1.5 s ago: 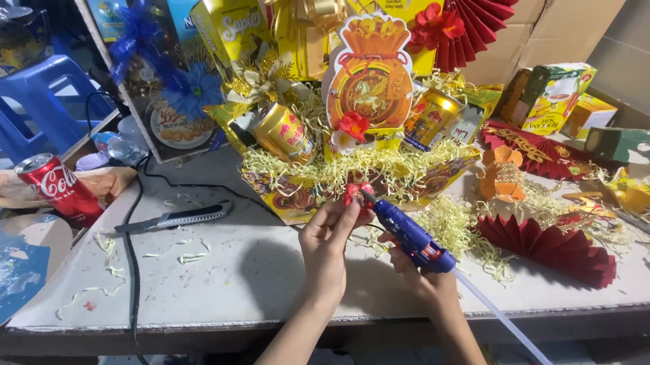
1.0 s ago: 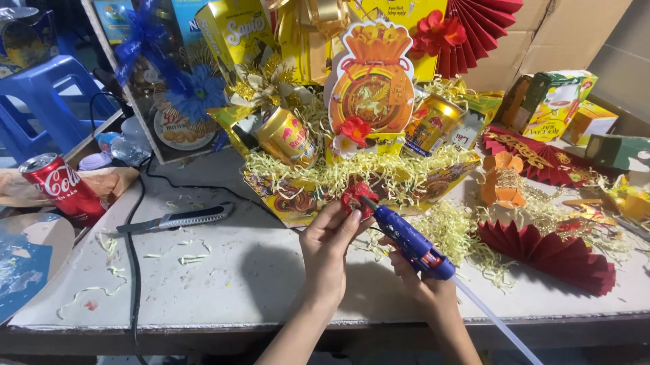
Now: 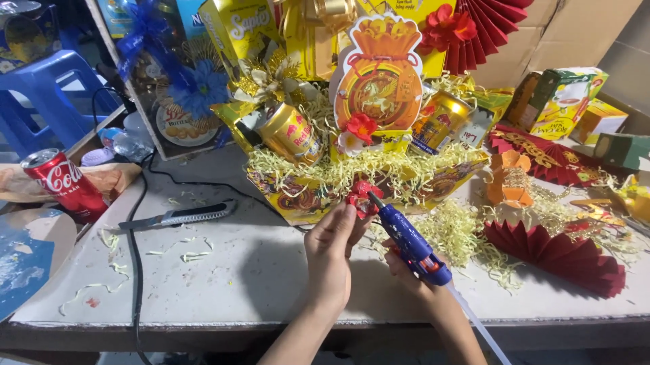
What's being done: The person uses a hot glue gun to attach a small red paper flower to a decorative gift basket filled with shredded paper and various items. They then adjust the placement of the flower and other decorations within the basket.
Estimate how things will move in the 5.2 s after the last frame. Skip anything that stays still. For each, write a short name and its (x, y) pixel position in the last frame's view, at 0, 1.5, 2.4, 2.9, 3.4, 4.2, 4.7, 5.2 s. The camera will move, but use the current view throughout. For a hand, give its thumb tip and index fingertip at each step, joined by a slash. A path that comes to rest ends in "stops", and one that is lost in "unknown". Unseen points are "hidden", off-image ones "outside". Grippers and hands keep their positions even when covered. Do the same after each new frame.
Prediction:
blue hot glue gun: (412, 243) (412, 247) (407, 248) (407, 246) (406, 247) (403, 248) (421, 250) (439, 238)
small red paper flower: (364, 199) (365, 202) (362, 201) (362, 201) (363, 201) (359, 201) (352, 194) (379, 203)
left hand: (352, 213)/(358, 216) (352, 217)/(355, 202) (351, 217)/(354, 202) (353, 216)/(359, 209) (351, 215)/(351, 200) (350, 216)/(356, 210) (340, 209)/(342, 212) (370, 221)/(369, 212)
right hand: (390, 258)/(387, 244) (386, 260)/(384, 252) (385, 262)/(386, 253) (384, 260)/(384, 249) (383, 259)/(384, 252) (381, 258)/(380, 250) (406, 268)/(402, 259) (432, 252)/(412, 265)

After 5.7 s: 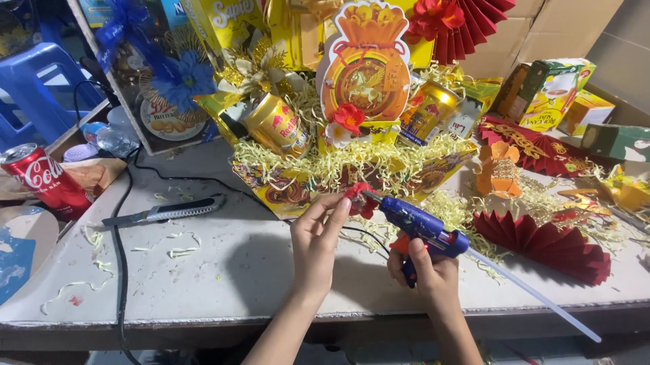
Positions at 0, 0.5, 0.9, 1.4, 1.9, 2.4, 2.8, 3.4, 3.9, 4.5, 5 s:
blue hot glue gun: (421, 226) (426, 227) (421, 231) (415, 234) (411, 235) (410, 237) (407, 236) (421, 238) (430, 232) (427, 234) (420, 236)
left hand: (346, 205)/(353, 201) (367, 216)/(365, 194) (349, 204)/(365, 199) (360, 212)/(360, 211) (356, 211)/(358, 206) (355, 212)/(358, 204) (352, 211)/(354, 204) (355, 213)/(371, 206) (364, 216)/(369, 200) (357, 217)/(355, 191) (353, 216)/(350, 190)
right hand: (412, 239)/(399, 245) (412, 239)/(397, 240) (401, 244)/(398, 250) (393, 245)/(386, 241) (389, 247)/(385, 250) (387, 247)/(382, 249) (385, 247)/(380, 253) (411, 250)/(380, 258) (422, 245)/(396, 246) (415, 246)/(387, 256) (403, 249)/(383, 253)

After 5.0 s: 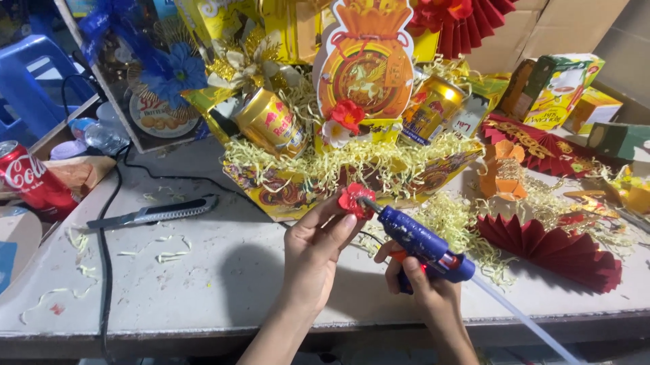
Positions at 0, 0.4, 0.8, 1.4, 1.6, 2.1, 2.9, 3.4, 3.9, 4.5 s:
blue hot glue gun: (422, 242) (431, 244) (424, 249) (420, 249) (430, 248) (417, 250) (435, 261) (410, 249) (399, 250) (416, 245)
small red paper flower: (356, 201) (357, 202) (357, 205) (358, 206) (359, 207) (355, 207) (361, 205) (357, 196) (345, 202) (320, 228)
left hand: (352, 221)/(348, 193) (350, 222)/(346, 196) (355, 229)/(342, 192) (356, 228)/(343, 188) (354, 227)/(342, 190) (353, 227)/(339, 192) (347, 220)/(338, 204) (345, 223)/(338, 201) (324, 210)/(330, 208) (306, 224)/(309, 221)
right hand: (405, 257)/(383, 260) (413, 259)/(393, 253) (400, 259)/(389, 255) (396, 260)/(392, 249) (407, 261)/(396, 245) (391, 259)/(386, 251) (407, 265)/(404, 284) (388, 258)/(390, 244) (379, 263)/(376, 247) (397, 262)/(399, 249)

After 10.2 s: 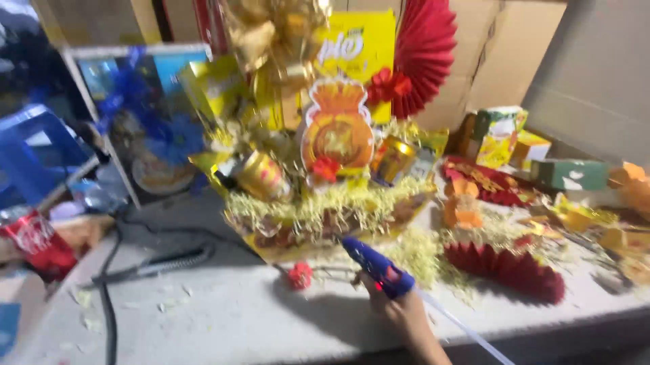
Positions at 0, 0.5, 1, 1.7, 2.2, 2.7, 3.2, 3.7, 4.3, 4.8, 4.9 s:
blue hot glue gun: (379, 269) (382, 261) (390, 255) (391, 253) (400, 265) (386, 254) (379, 258) (377, 259) (378, 266) stops
small red paper flower: (300, 276) (300, 276) (300, 276) (306, 274) (335, 192) (321, 213) (333, 215) (332, 220) (331, 221) (325, 224) (325, 224)
right hand: (370, 278)/(369, 283) (367, 273)/(362, 280) (374, 263)/(365, 268) (373, 265)/(368, 270) (384, 272)/(388, 262) (366, 260)/(370, 252) (359, 268)/(370, 253) stops

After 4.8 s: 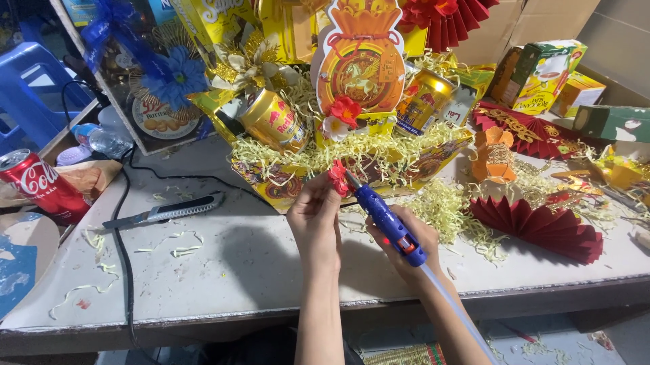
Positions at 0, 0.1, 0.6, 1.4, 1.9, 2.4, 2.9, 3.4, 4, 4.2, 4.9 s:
blue hot glue gun: (390, 224) (394, 224) (398, 222) (407, 204) stops
small red paper flower: (338, 177) (338, 178) (344, 177) (352, 175) (339, 174) (347, 174) (350, 176) (351, 177) (351, 178) stops
left hand: (338, 185)/(332, 175) (337, 187)/(331, 178) (337, 182)/(335, 176) (351, 192)/(345, 175) (339, 186)/(333, 173) (346, 190)/(336, 172) (348, 191)/(341, 173) (353, 190)/(346, 170) (353, 188)/(349, 169) (355, 187)/(353, 170) (360, 190)/(359, 172)
right hand: (371, 228)/(381, 215) (373, 231)/(384, 216) (375, 233)/(376, 228) (404, 217)/(381, 229) (424, 211)/(390, 223) (422, 213)/(384, 226) (421, 210)/(384, 226) (422, 210)/(385, 227) (423, 208)/(387, 226) stops

